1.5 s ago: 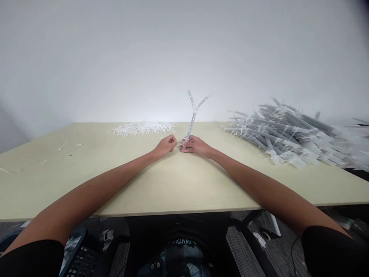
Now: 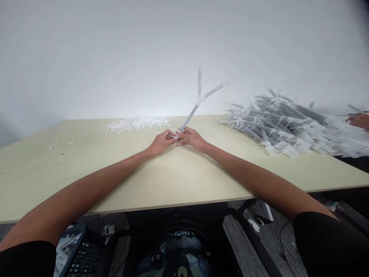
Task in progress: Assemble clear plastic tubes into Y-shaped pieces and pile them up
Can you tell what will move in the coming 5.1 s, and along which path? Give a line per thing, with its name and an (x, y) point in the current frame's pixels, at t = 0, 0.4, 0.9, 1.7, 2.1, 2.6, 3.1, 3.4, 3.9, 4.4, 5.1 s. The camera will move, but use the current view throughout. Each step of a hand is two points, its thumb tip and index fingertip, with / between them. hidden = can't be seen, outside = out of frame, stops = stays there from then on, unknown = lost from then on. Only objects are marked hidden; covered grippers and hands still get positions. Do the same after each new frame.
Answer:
Y-shaped clear plastic tube assembly: (196, 107) (210, 124) (210, 124) (211, 127) (210, 123) (211, 123) (211, 125) (211, 125) (209, 119) (200, 115) (190, 115)
left hand: (177, 140)/(175, 138) (176, 140)/(176, 139) (177, 141)/(175, 140) (176, 139)/(175, 138) (176, 139)/(177, 140) (176, 139)/(176, 140) (176, 139)/(176, 140) (176, 138)/(176, 140) (177, 140)/(176, 143) (182, 143)/(179, 142) (182, 147)/(180, 147)
right hand: (178, 133)/(178, 133) (179, 132)/(179, 135) (179, 132)/(178, 138) (179, 127)/(178, 141) (179, 129)/(180, 141) (180, 129)/(180, 142) (179, 130)/(180, 142) (179, 130)/(180, 142) (180, 130)/(181, 141) (181, 132)/(185, 143) (179, 132)/(184, 138)

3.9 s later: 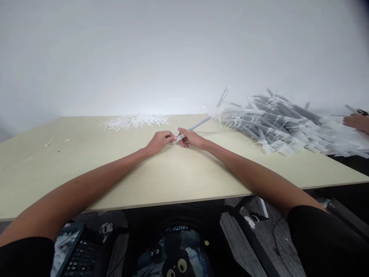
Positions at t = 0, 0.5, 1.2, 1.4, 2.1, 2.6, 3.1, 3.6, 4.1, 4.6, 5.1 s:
Y-shaped clear plastic tube assembly: (208, 119) (199, 114) (189, 114) (182, 130) (179, 129) (178, 128) (178, 128) (178, 129) (178, 129) (178, 128) (190, 109)
left hand: (176, 138)/(175, 142) (180, 141)/(178, 140) (181, 145)/(179, 146) (180, 143)/(179, 144) (177, 136)/(175, 138) (176, 137)/(176, 136) (176, 137)/(175, 137) (177, 139)/(175, 139) (176, 139)/(176, 137) (177, 135)/(170, 133) (176, 132)/(173, 138)
right hand: (179, 129)/(180, 140) (180, 130)/(184, 142) (177, 130)/(183, 137) (177, 132)/(180, 133) (179, 142)/(173, 136) (179, 140)/(173, 135) (178, 140)/(172, 136) (178, 138)/(174, 136) (177, 139)/(174, 135) (178, 131)/(179, 126) (179, 132)/(179, 126)

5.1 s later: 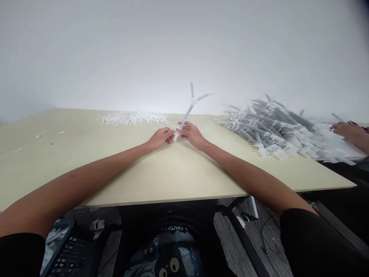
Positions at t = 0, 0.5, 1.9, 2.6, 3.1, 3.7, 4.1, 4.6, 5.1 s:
Y-shaped clear plastic tube assembly: (191, 108) (192, 107) (193, 102) (193, 105) (188, 106) (189, 106) (187, 106) (185, 106) (183, 107)
left hand: (176, 130)/(172, 136) (175, 134)/(172, 137) (179, 135)/(176, 136) (176, 135)/(174, 137) (175, 137)/(173, 139) (174, 137)/(172, 140) (174, 138)/(171, 141) (175, 133)/(173, 137) (173, 133)/(171, 137)
right hand: (178, 131)/(179, 124) (176, 138)/(180, 128) (178, 131)/(179, 127) (178, 134)/(179, 129) (176, 139)/(178, 131) (176, 137)/(179, 130) (176, 138)/(178, 130) (178, 140)/(176, 134) (175, 134)/(174, 134)

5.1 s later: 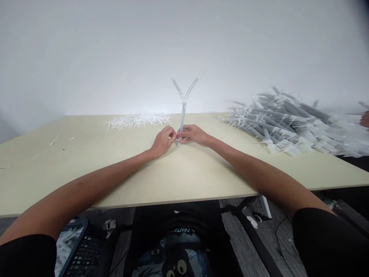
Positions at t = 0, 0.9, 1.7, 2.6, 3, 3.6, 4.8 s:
Y-shaped clear plastic tube assembly: (184, 108) (192, 108) (200, 103) (201, 106) stops
right hand: (178, 135)/(177, 135) (185, 126)/(181, 121) (183, 126)/(184, 122) (180, 133)/(185, 126) stops

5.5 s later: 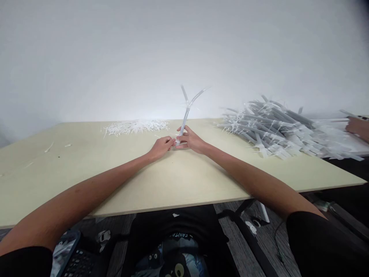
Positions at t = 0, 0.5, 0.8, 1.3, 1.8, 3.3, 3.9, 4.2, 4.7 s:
Y-shaped clear plastic tube assembly: (187, 111) (185, 112) (185, 113) (181, 112) (178, 112) (184, 114) (183, 115) (181, 113) (169, 113)
left hand: (176, 139)/(174, 146) (174, 140)/(174, 148) (175, 140)/(175, 147) (173, 139)/(172, 143) (172, 137)/(172, 139) (170, 136)/(174, 138) (175, 138)/(177, 142) (176, 138)/(176, 136) (176, 139)/(174, 139)
right hand: (178, 138)/(180, 131) (176, 142)/(178, 132) (178, 142)/(178, 133) (177, 137)/(178, 137) (175, 141)/(173, 139) (177, 138)/(174, 137) (176, 138)/(173, 139) stops

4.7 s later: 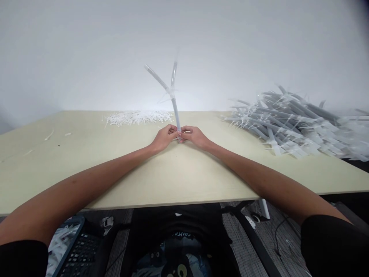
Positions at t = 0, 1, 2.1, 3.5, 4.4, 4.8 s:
Y-shaped clear plastic tube assembly: (174, 102) (187, 103) (196, 106) stops
left hand: (181, 132)/(178, 131) (190, 138)/(187, 141) (190, 139)/(189, 144) (192, 147)/(188, 149) (188, 145)/(188, 148) (189, 150)/(186, 147)
right hand: (178, 134)/(177, 134) (185, 118)/(185, 117) (185, 114)/(190, 124) stops

